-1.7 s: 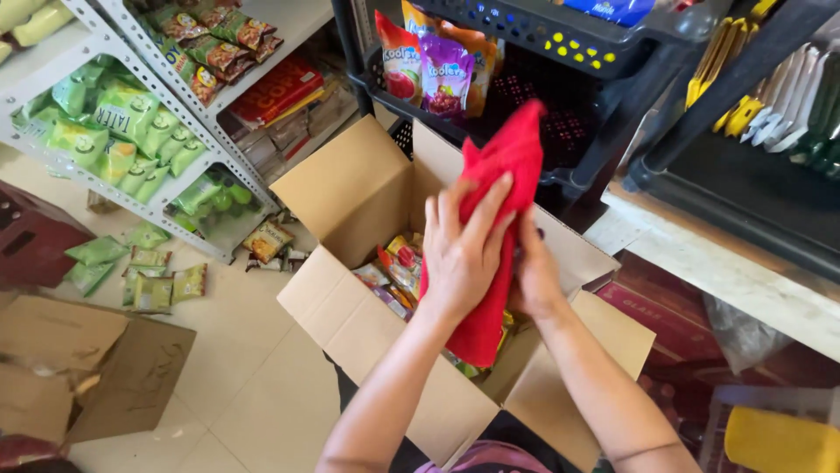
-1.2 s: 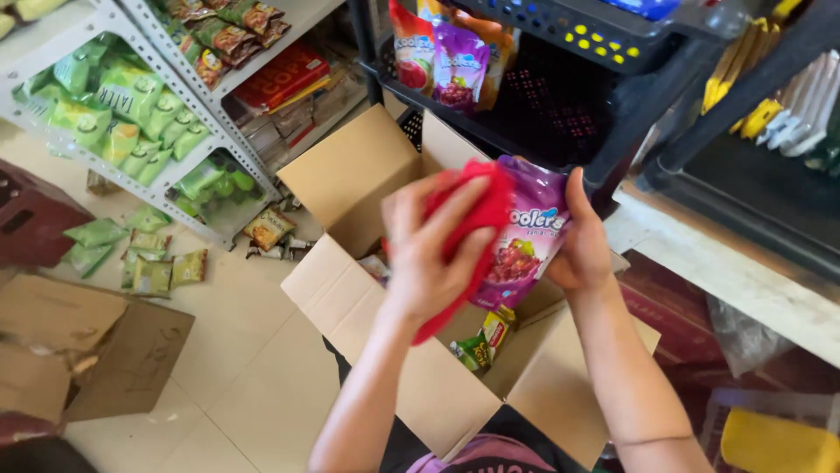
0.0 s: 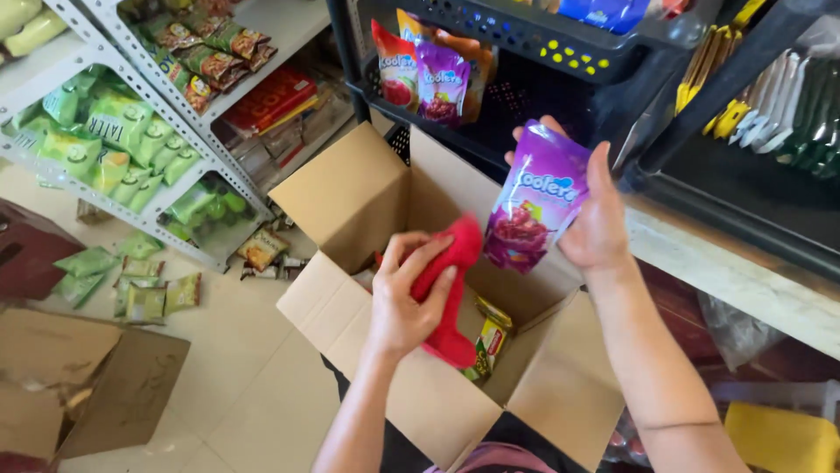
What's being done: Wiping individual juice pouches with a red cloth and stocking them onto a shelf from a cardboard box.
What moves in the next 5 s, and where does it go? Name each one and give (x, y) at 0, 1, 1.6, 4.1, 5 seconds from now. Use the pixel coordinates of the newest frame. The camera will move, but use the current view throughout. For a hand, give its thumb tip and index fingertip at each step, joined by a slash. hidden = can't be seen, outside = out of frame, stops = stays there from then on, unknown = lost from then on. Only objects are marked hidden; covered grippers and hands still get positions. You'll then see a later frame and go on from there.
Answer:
red cloth: (446, 286) (454, 299) (480, 261) (319, 344) (349, 342)
purple grape juice pouch: (535, 197) (474, 225) (493, 284) (504, 90) (508, 86)
left hand: (453, 273)/(453, 241) (479, 283)/(445, 238) (487, 250)/(490, 211) (282, 342)/(289, 331) (333, 370)/(326, 357)
right hand: (611, 146)/(548, 120) (541, 187)/(512, 157) (505, 244)/(490, 259) (531, 75)/(546, 70) (414, 280)/(413, 264)

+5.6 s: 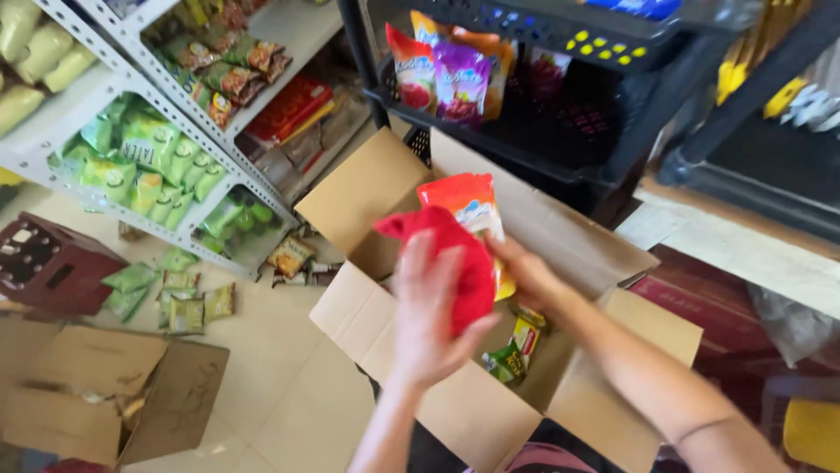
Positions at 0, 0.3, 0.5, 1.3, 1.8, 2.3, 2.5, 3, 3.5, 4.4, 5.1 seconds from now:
red cloth: (453, 263) (465, 281) (398, 231) (490, 206) (509, 200) (510, 217) (499, 285) (509, 298) (523, 274) (466, 259) (499, 302)
red apple juice pouch: (470, 223) (490, 238) (504, 258) (513, 282) (525, 279) (536, 242) (543, 234) (545, 245) (533, 216) (530, 249) (515, 221)
left hand: (486, 307)/(453, 250) (439, 226)/(431, 201) (478, 229)/(447, 179) (516, 254)/(507, 203) (523, 254)/(553, 224) (522, 252)/(518, 211) (499, 311)/(514, 283) (502, 309)/(514, 272) (548, 304)/(572, 283) (489, 266)/(472, 215) (509, 306)/(535, 282)
right hand: (490, 234)/(478, 239) (501, 244)/(491, 220) (504, 266)/(492, 233) (547, 214)/(499, 241) (577, 208)/(507, 217) (557, 198)/(522, 212) (576, 192)/(537, 198) (584, 180)/(526, 200) (572, 166)/(529, 152) (564, 198)/(526, 181) (564, 180)/(490, 200)

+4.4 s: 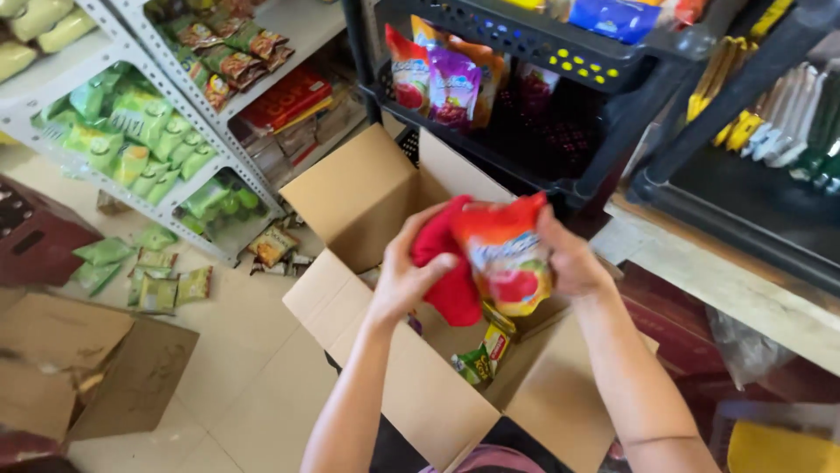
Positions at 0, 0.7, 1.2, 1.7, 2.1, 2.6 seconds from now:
red cloth: (446, 260) (472, 300) (413, 164) (453, 198) (450, 278) (465, 289)
red apple juice pouch: (507, 255) (495, 228) (485, 256) (493, 246) (512, 231) (512, 220)
left hand: (467, 268)/(455, 219) (482, 304)/(508, 282) (427, 198)/(454, 176) (444, 235)/(474, 208) (453, 284)/(476, 247) (474, 321)/(501, 311)
right hand: (540, 208)/(507, 191) (542, 193)/(473, 208) (522, 206)/(471, 225) (533, 200)/(487, 208) (554, 189)/(509, 191) (554, 170)/(500, 179)

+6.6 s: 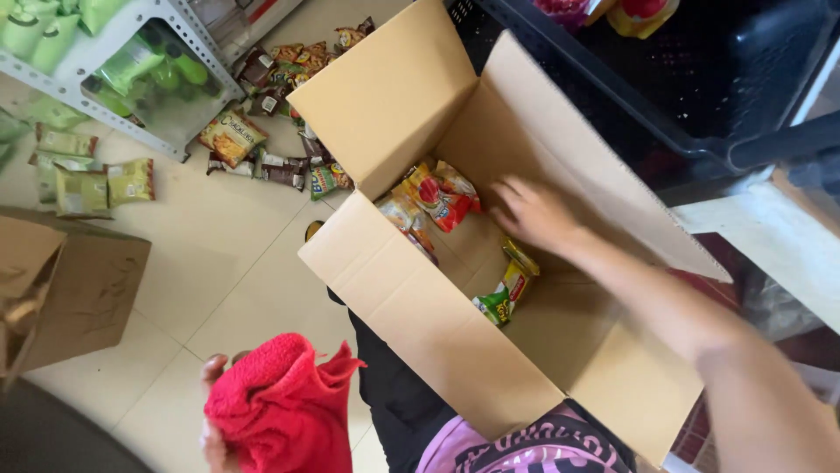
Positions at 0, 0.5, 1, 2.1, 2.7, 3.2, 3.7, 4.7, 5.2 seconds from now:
red cloth: hidden (291, 410) (480, 354) (763, 240) (759, 268) (747, 263) (795, 227) (707, 246) (618, 148)
red apple juice pouch: (455, 181) (457, 192) (613, 274) (615, 287) (693, 189) (684, 221) (693, 203) (718, 158) (672, 241)
right hand: (495, 208)/(493, 184) (478, 202)/(482, 201) (680, 240)/(662, 255) (709, 186)/(615, 195) (803, 175)/(740, 112) (811, 153)/(720, 127) (718, 150)/(641, 145) (836, 157)/(751, 86) (833, 172)/(693, 139)

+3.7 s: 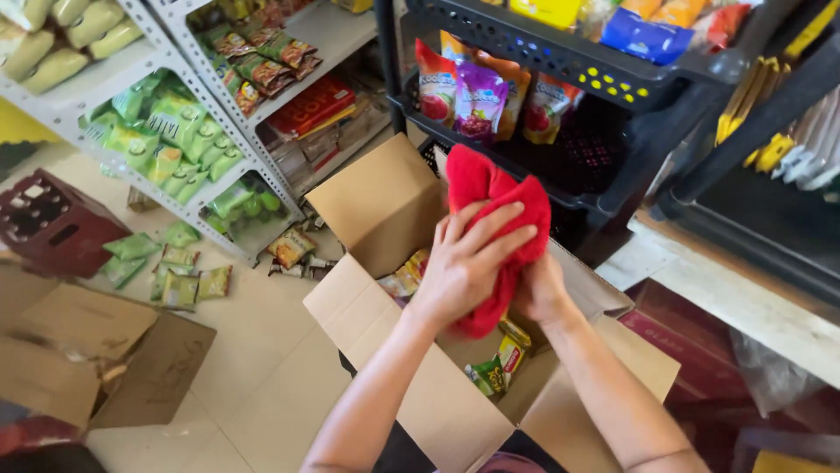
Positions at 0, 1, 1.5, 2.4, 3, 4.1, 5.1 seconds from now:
red cloth: (496, 230) (474, 247) (447, 207) (510, 315) (488, 277) (493, 234) (495, 224)
red apple juice pouch: (516, 240) (506, 210) (491, 258) (522, 228) (528, 248) (527, 246) (507, 270)
left hand: (511, 247)/(539, 227) (519, 270)/(533, 242) (466, 186)/(452, 167) (502, 350)/(541, 300) (482, 307)/(523, 253) (491, 255)/(515, 220) (507, 224)/(519, 185)
right hand: (542, 213)/(506, 215) (540, 202)/(508, 173) (533, 208)/(484, 200) (552, 194)/(525, 166) (559, 202)/(527, 179) (576, 185)/(537, 159) (563, 201)/(518, 170)

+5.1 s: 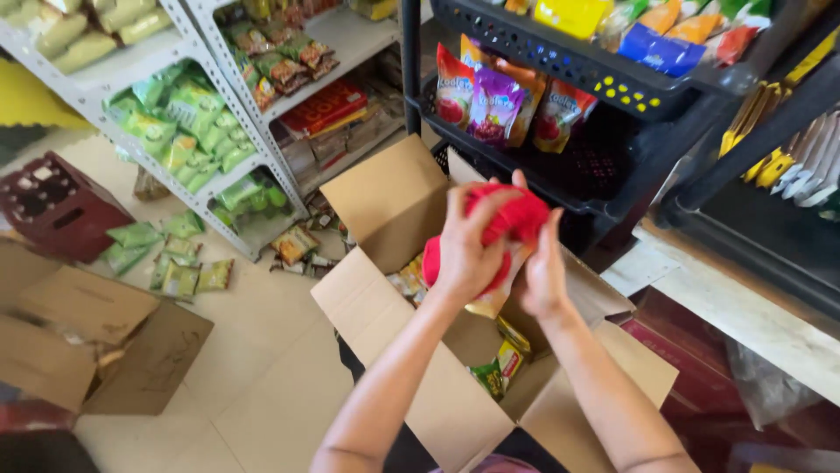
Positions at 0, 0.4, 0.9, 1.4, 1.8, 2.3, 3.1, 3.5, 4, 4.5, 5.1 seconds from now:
red cloth: (496, 226) (497, 214) (501, 260) (473, 281) (478, 299) (476, 250) (460, 224) (476, 314) (476, 234) (500, 224) (449, 163)
red apple juice pouch: (505, 273) (487, 302) (535, 221) (531, 234) (511, 242) (527, 193) (516, 241) (557, 215) (527, 233) (495, 275) (513, 242)
left hand: (508, 227)/(522, 189) (520, 227)/(533, 185) (522, 300)/(544, 270) (486, 267)/(467, 229) (454, 233)/(443, 224) (480, 256)/(459, 213) (488, 213)/(453, 185) (482, 330)/(508, 308) (494, 237)/(466, 186) (514, 233)/(536, 202) (440, 176)/(453, 121)
right hand: (563, 207)/(520, 176) (562, 219)/(499, 196) (569, 195)/(548, 168) (597, 189)/(558, 159) (592, 194)/(558, 156) (533, 197)/(528, 183) (489, 264)/(542, 197) (617, 160)/(578, 129) (545, 211)/(523, 226) (516, 262)/(515, 237) (540, 208)/(526, 214)

